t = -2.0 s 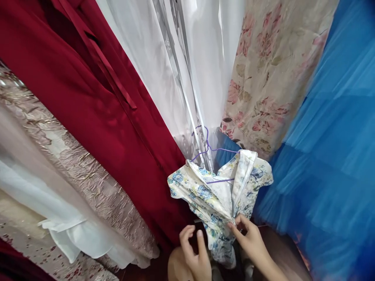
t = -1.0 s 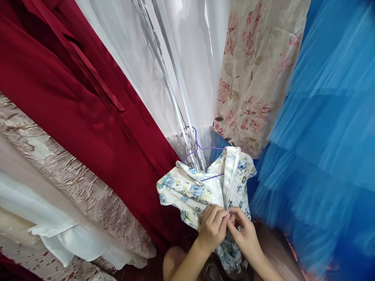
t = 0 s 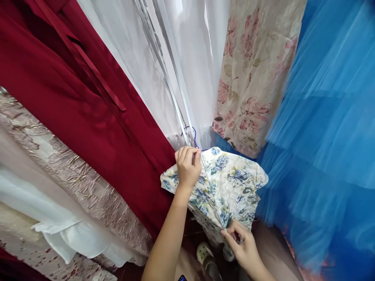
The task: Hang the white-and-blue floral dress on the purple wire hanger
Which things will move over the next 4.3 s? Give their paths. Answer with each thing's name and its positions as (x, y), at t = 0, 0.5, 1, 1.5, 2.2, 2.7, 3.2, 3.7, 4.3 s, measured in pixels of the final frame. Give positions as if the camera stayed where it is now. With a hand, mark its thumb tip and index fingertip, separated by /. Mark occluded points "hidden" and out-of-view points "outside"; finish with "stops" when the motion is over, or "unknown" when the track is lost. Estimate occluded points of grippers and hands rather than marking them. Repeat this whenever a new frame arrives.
white-and-blue floral dress: (217, 191) (209, 202) (212, 195) (219, 195) (208, 195) (230, 210) (205, 228) (222, 234) (227, 233)
left hand: (199, 154)/(200, 155) (203, 168)/(206, 167) (203, 178)/(206, 176) (204, 201)/(204, 193) (168, 175)/(170, 173) (227, 212)/(231, 204) (185, 196)/(184, 184) (218, 236)/(216, 208) (214, 221)/(215, 217)
right hand: (224, 231)/(232, 241) (218, 183)/(216, 174) (205, 167)/(208, 174) (218, 158)/(220, 165) (231, 163)/(237, 165) (242, 169)/(244, 169) (226, 189)/(225, 184) (214, 211)/(202, 204) (252, 246)/(215, 195)

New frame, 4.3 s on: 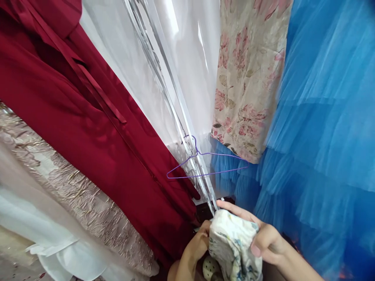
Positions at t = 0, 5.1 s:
white-and-blue floral dress: (234, 246) (203, 219)
left hand: (219, 232)/(220, 228) (187, 246)/(197, 234)
right hand: (261, 259)/(219, 204) (219, 252)/(220, 242)

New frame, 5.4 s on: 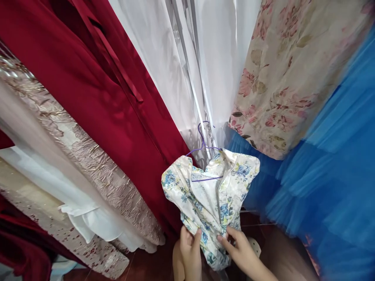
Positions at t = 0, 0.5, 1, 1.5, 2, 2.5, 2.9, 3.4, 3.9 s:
white-and-blue floral dress: (211, 207) (215, 205) (226, 202) (223, 199) (218, 200) (223, 198) (224, 195) (226, 203) (218, 197)
left hand: (198, 230)/(189, 222) (234, 234)/(233, 242) (214, 190)/(211, 196) (209, 162)/(209, 165) (208, 170)/(208, 174) (211, 172)/(213, 172) (229, 206)/(229, 216) (185, 167)/(174, 157) (186, 180)/(187, 181)
right hand: (220, 235)/(228, 245) (233, 240)/(238, 251) (233, 240)/(242, 251) (234, 229)/(236, 232) (210, 167)/(207, 169) (210, 169)/(210, 173) (227, 153)/(226, 158) (241, 161)/(252, 164) (254, 159)/(253, 157)

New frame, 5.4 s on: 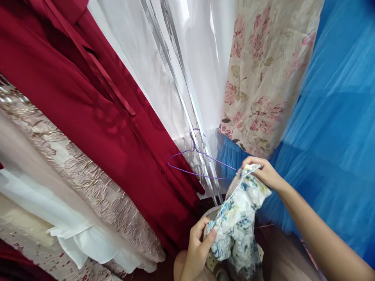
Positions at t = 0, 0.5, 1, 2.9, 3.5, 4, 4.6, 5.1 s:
white-and-blue floral dress: (237, 222) (222, 218) (216, 199) hidden hidden hidden (221, 210) (218, 205)
purple wire hanger: (199, 162) (199, 162) (199, 162) hidden hidden hidden (211, 163) (211, 163)
left hand: (214, 229)/(213, 235) (181, 209)/(181, 216) (164, 161)/(169, 156) unknown
right hand: (242, 169)/(242, 169) (230, 166)/(223, 162) (228, 167)/(221, 163) unknown

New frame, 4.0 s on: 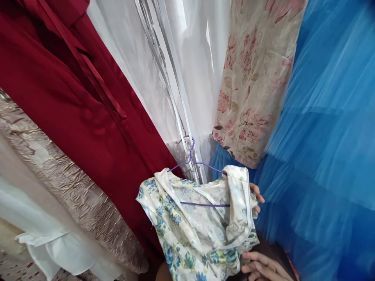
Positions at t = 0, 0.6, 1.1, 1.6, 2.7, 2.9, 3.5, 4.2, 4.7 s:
white-and-blue floral dress: hidden (208, 219) (205, 214) (208, 216) (207, 209) (208, 208) (213, 207) (210, 210) (211, 212)

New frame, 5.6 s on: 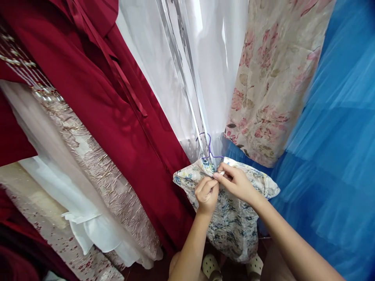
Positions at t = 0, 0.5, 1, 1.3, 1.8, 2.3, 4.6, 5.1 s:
white-and-blue floral dress: (230, 207) (230, 207) (229, 202) (227, 205) (227, 197) (221, 205) (256, 260) (253, 257)
left hand: (217, 182)/(221, 182) (222, 185)/(226, 184) (224, 220)/(228, 220) (201, 183)/(182, 175) unknown
right hand: (216, 174)/(220, 179) (218, 167)/(225, 175) (244, 158)/(251, 170) (245, 169)/(260, 171) (270, 169)/(266, 161) (263, 189)/(256, 179) (253, 279)/(244, 276) (297, 280)/(278, 270)

